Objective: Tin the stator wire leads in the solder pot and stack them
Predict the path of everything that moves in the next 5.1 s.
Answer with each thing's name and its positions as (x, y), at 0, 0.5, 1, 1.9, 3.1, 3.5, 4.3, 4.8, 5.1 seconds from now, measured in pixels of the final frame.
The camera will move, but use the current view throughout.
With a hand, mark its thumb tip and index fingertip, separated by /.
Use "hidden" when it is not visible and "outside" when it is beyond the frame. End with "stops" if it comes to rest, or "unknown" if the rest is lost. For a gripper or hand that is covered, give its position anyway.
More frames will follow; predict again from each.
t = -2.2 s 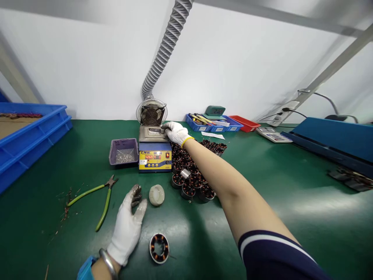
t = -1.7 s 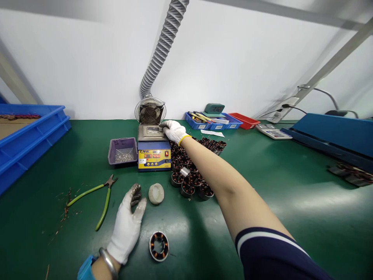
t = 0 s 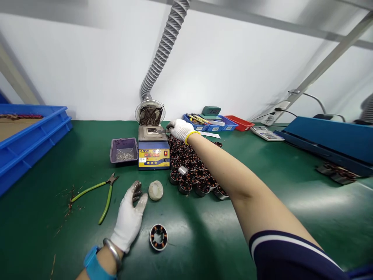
flat metal scraper: (167, 128) (158, 132) (157, 133) (155, 133) hidden (132, 144) (157, 147) stops
copper-wound stator: (185, 186) (185, 186) (185, 186) (185, 186) (185, 186) (185, 186) (186, 186) (167, 199) (142, 199)
left hand: (144, 192)/(139, 183) (145, 192)/(140, 182) (145, 192)/(140, 182) (145, 192)/(140, 181) (146, 193)/(141, 182) (146, 193)/(141, 182) (138, 190)/(137, 186) (135, 197)/(137, 191) (139, 203)/(144, 203)
right hand: (169, 130)/(167, 128) (159, 133)/(162, 132) stops

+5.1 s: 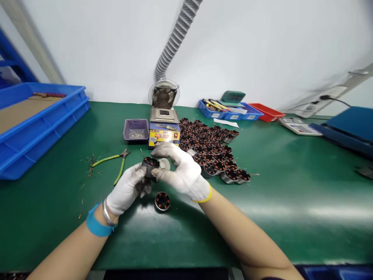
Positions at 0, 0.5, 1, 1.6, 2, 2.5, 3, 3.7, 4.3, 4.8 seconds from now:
copper-wound stator: (150, 167) (144, 165) (146, 165) (144, 182) (145, 176) (148, 178) (148, 183) (172, 184) (175, 184) (182, 169)
left hand: (148, 166)/(152, 170) (155, 173)/(140, 161) (156, 171)/(145, 161) (140, 158)/(144, 176) (135, 157)/(141, 170) (143, 163)/(157, 174) (141, 164)/(156, 170) (156, 182)/(152, 183) (151, 182)/(149, 189) (144, 164)/(142, 169)
right hand: (154, 167)/(152, 159) (170, 147)/(166, 155) (157, 157)/(156, 158) (149, 169)/(148, 172) (152, 168)/(150, 169) (155, 170)/(151, 172) (158, 190)/(152, 166) (171, 192)/(167, 175) (173, 192)/(170, 176) (181, 180)/(177, 162)

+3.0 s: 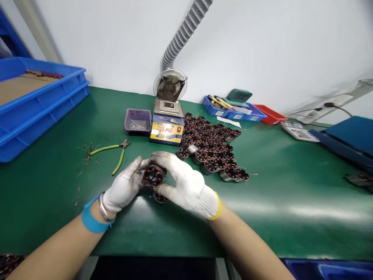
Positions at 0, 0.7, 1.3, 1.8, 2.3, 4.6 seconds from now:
copper-wound stator: (153, 176) (175, 179) (178, 179) (185, 164) (178, 162) (193, 106)
left hand: (145, 155)/(159, 163) (159, 176)/(154, 176) (154, 176)/(151, 182) (146, 156)/(143, 161) (157, 170)/(156, 150) (157, 163)/(159, 149)
right hand: (161, 183)/(156, 159) (173, 186)/(170, 169) (174, 186)/(172, 170) (182, 175)/(179, 157) (176, 169)/(175, 154) (188, 106)/(190, 108)

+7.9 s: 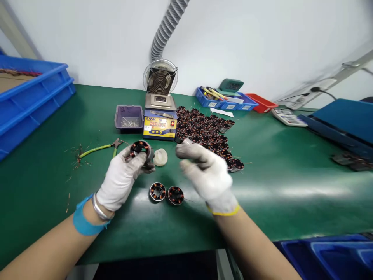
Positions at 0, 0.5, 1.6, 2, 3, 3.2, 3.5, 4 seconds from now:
copper-wound stator: (140, 153) (166, 171) (175, 158) (179, 152) (167, 81) (167, 81) (166, 85) (184, 136)
left hand: (149, 152)/(146, 149) (150, 172)/(151, 174) (156, 170)/(156, 151) (155, 169)/(153, 152) (151, 161)/(150, 149) stops
right hand: (178, 161)/(178, 152) (170, 179)/(165, 161) (174, 167)/(171, 150) (178, 162)/(174, 142) (167, 89)/(164, 86) (167, 90)/(166, 83) (160, 89)/(167, 87) (181, 134)/(183, 130)

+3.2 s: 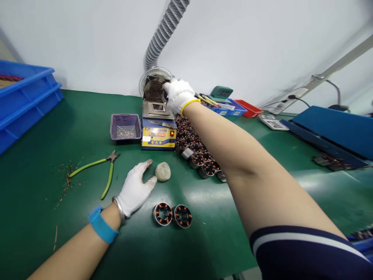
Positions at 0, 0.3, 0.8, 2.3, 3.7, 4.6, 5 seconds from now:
copper-wound stator: (166, 91) (164, 95) (188, 150) (190, 209) stops
copper-wound stator: (187, 154) (187, 154) hidden (170, 173) (150, 204) (138, 174) (161, 186)
left hand: (152, 177)/(151, 162) (153, 177)/(152, 163) (154, 175)/(151, 162) (143, 167)/(157, 170) unknown
right hand: (166, 100)/(165, 93) (159, 99)/(165, 96) (186, 149)/(186, 144) (178, 188)/(168, 145) (169, 182)/(165, 184) (144, 189)/(140, 158) (170, 184)/(153, 173)

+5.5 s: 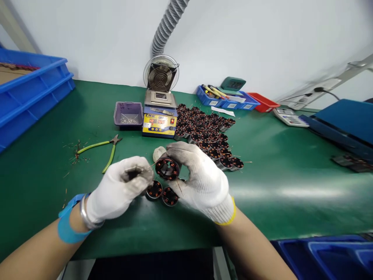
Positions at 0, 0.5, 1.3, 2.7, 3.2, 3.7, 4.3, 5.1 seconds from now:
copper-wound stator: (168, 167) (172, 168) (175, 154) (167, 80) (166, 82) (195, 125) (179, 183) (179, 183)
left hand: (154, 172)/(149, 176) (139, 154)/(133, 157) (152, 157)/(151, 154) (151, 153)/(151, 151) (151, 153)/(151, 151) (151, 153)/(150, 151) (151, 153)/(148, 150) (138, 140)/(146, 151)
right hand: (174, 169)/(164, 157) (176, 172)/(167, 156) (172, 163)/(172, 146) (165, 90)/(166, 78) (164, 79)/(171, 87) (195, 119)/(191, 123) (180, 202)/(179, 169) (149, 159)/(141, 137)

